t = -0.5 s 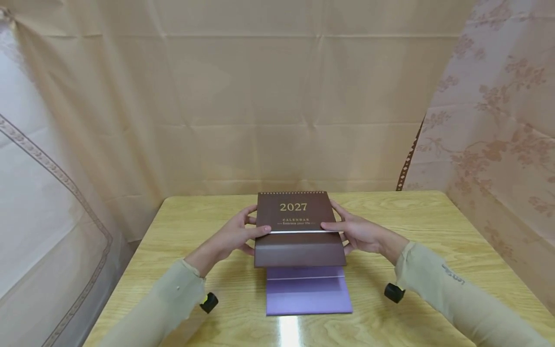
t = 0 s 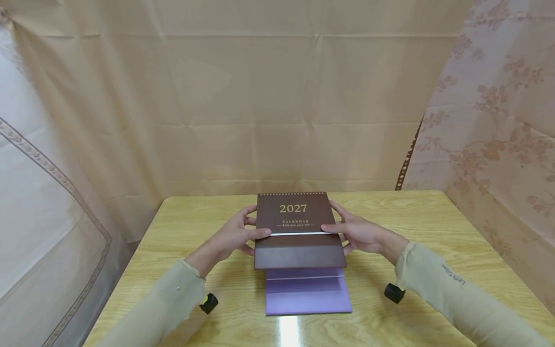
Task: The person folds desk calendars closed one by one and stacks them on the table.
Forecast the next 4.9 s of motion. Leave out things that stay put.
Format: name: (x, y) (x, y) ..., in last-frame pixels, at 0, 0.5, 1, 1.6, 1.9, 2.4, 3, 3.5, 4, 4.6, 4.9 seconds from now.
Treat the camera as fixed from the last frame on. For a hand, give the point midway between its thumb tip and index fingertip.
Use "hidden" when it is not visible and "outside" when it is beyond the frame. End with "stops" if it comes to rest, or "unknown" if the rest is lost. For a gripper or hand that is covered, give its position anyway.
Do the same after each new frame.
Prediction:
brown 2027 desk calendar: (297, 229) (297, 229) (299, 230) (301, 236) (299, 246) (301, 261) (302, 266) stops
left hand: (267, 218) (265, 219) (268, 219) (270, 223) (269, 234) (274, 248) (274, 252) (276, 259) stops
right hand: (325, 212) (325, 213) (328, 214) (329, 228) (329, 235) (328, 249) (329, 253) (327, 253) (328, 250) stops

